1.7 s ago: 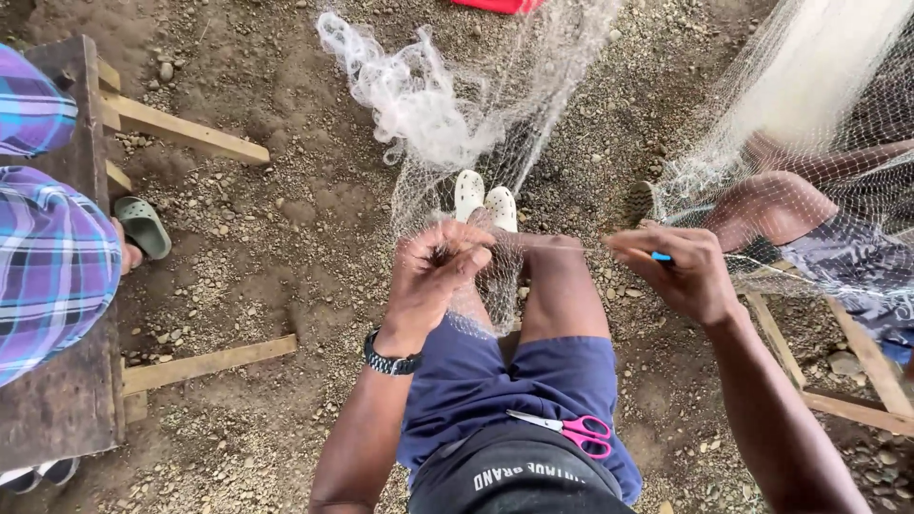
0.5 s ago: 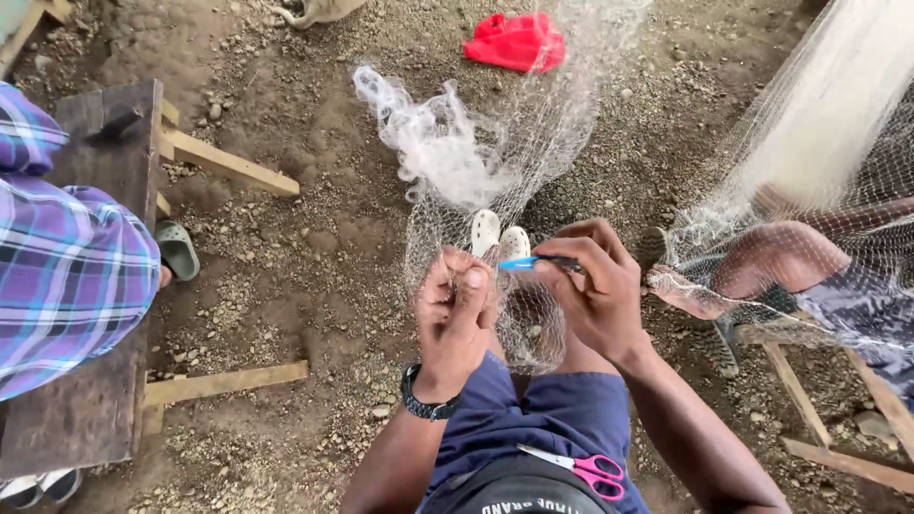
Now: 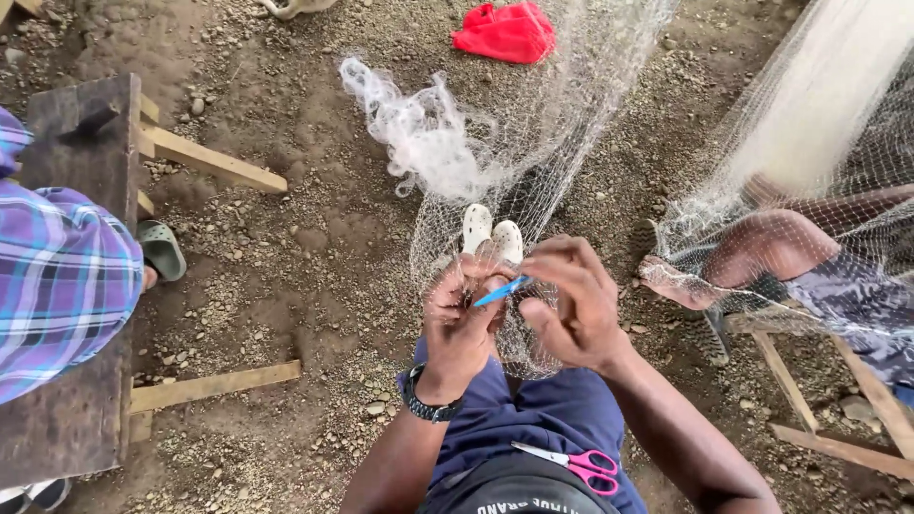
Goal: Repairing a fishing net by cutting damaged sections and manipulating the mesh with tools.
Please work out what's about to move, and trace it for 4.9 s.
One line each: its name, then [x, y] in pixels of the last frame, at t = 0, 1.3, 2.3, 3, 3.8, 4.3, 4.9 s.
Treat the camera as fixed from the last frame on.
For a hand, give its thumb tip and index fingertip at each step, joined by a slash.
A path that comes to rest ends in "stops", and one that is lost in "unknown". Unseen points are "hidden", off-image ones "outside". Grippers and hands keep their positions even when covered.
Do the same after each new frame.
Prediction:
blue netting needle: [501, 291] [652, 369] [702, 356] [565, 321] [565, 328] [620, 261] [509, 254]
white mesh fishing net: [478, 197] [468, 203] [490, 201] [501, 195] [494, 188] [429, 186] [444, 184]
left hand: [502, 286]/[507, 278] [490, 315]/[488, 283] [538, 295]/[536, 301] [551, 272]/[549, 274] [493, 231]/[514, 232] [375, 262]/[396, 271] [397, 263]/[421, 279]
right hand: [524, 295]/[517, 264] [639, 373]/[632, 360] [631, 341]/[619, 339] [540, 361]/[545, 307] [545, 336]/[543, 325] [614, 264]/[592, 251] [513, 253]/[516, 243]

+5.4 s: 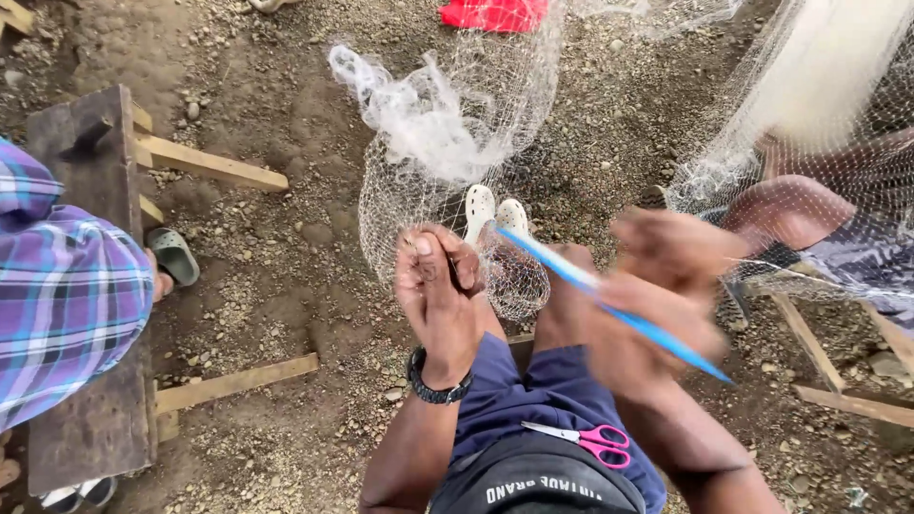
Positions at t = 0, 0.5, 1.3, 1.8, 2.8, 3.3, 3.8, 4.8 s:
blue netting needle: [607, 303] [825, 360] [683, 315] [613, 367] [605, 294] [766, 322] [606, 373] [568, 389]
white mesh fishing net: [446, 174] [459, 186] [513, 177] [489, 179] [494, 179] [462, 190] [477, 187] [498, 191]
left hand: [425, 242]/[440, 246] [456, 271]/[479, 287] [515, 246]/[528, 254] [508, 292]/[505, 289] [512, 275]/[522, 278] [470, 272]/[485, 271] [486, 267]/[503, 269] [508, 277]/[524, 279]
right hand: [646, 319]/[617, 289] [901, 337]/[871, 360] [704, 309]/[690, 303] [625, 374]/[601, 371] [610, 300]/[568, 266] [737, 325]/[707, 324] [579, 362]/[562, 348] [550, 370]/[531, 359]

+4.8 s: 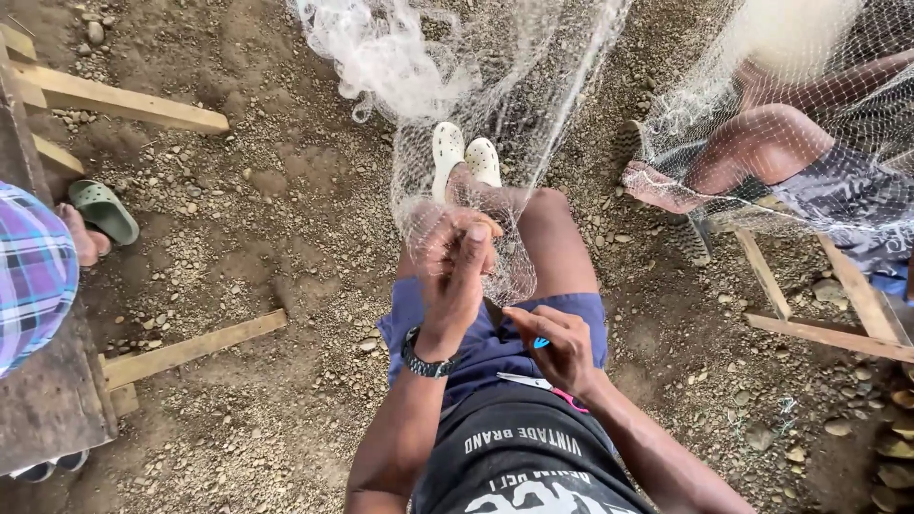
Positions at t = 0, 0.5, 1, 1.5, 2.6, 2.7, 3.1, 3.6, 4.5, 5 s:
blue netting needle: [541, 343] [544, 304] [545, 251] [545, 250] [532, 409] [532, 401] [487, 482] [566, 202] [510, 215] [505, 293]
white mesh fishing net: [464, 128] [491, 123] [503, 109] [506, 105] [453, 147] [452, 145] [448, 144] [455, 158] [484, 153] [468, 150]
left hand: [478, 230]/[495, 231] [477, 205]/[502, 194] [465, 149]/[510, 145] [456, 145]/[509, 141] [477, 269]/[469, 245] [467, 284]/[457, 237] [476, 265]/[466, 250] [457, 281]/[456, 273] [480, 278]/[480, 271] [482, 255]/[482, 251]
right hand: [523, 324]/[504, 313] [523, 289]/[510, 275] [532, 246]/[522, 233] [532, 244]/[524, 232] [538, 383]/[499, 354] [540, 367]/[501, 350] [491, 506]/[445, 398] [553, 194]/[538, 202] [526, 228]/[497, 215] [541, 302]/[526, 307]

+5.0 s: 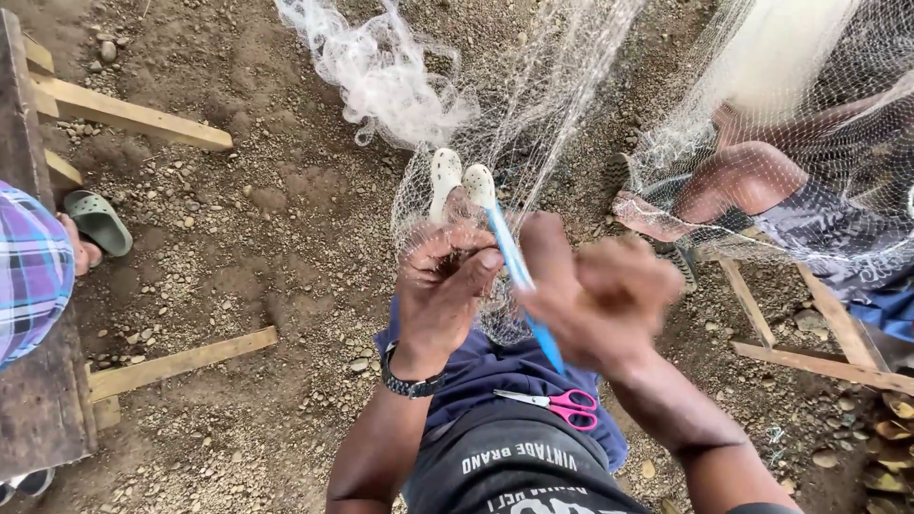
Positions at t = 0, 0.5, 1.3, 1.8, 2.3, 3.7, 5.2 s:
blue netting needle: [521, 283] [794, 330] [618, 404] [557, 296] [515, 303] [501, 268] [598, 326]
white mesh fishing net: [486, 157] [469, 158] [486, 151] [459, 146] [469, 142] [455, 158] [478, 159]
left hand: [494, 255]/[494, 252] [498, 287]/[489, 242] [474, 266]/[488, 254] [481, 231]/[491, 221] [489, 247]/[500, 240] [481, 264]/[480, 249] [497, 268]/[498, 262]
right hand: [555, 292]/[541, 296] [780, 323]/[717, 289] [596, 380]/[580, 351] [536, 304]/[528, 255] [486, 312]/[491, 268] [530, 275]/[527, 231] [624, 331]/[586, 322]

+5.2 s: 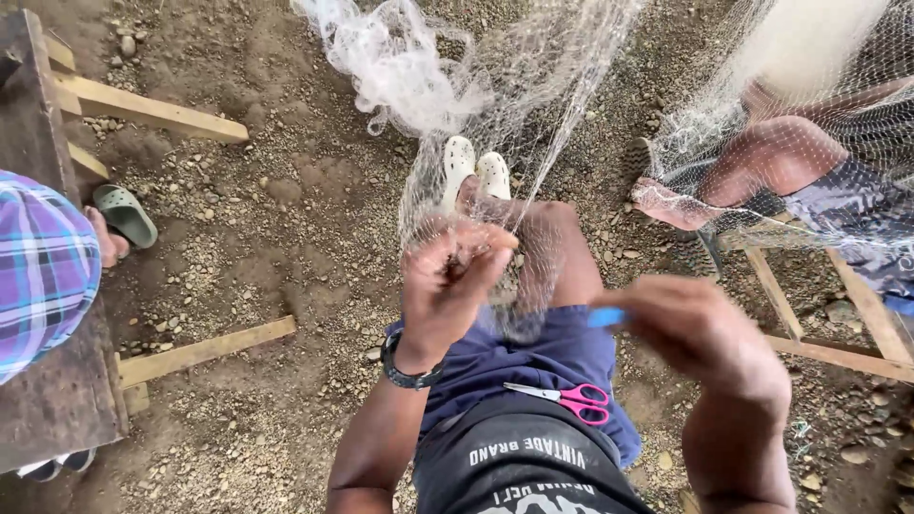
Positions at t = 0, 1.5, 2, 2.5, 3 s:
blue netting needle: [607, 316] [666, 236] [716, 167] [735, 166] [680, 179]
left hand: [500, 256]/[501, 250] [493, 282]/[501, 258] [472, 266]/[497, 250] [513, 272]/[502, 242] [497, 259]/[475, 216]
right hand: [634, 321]/[594, 311] [643, 248]/[635, 197] [637, 157]/[646, 127] [657, 139]/[655, 120] [620, 152]/[616, 131]

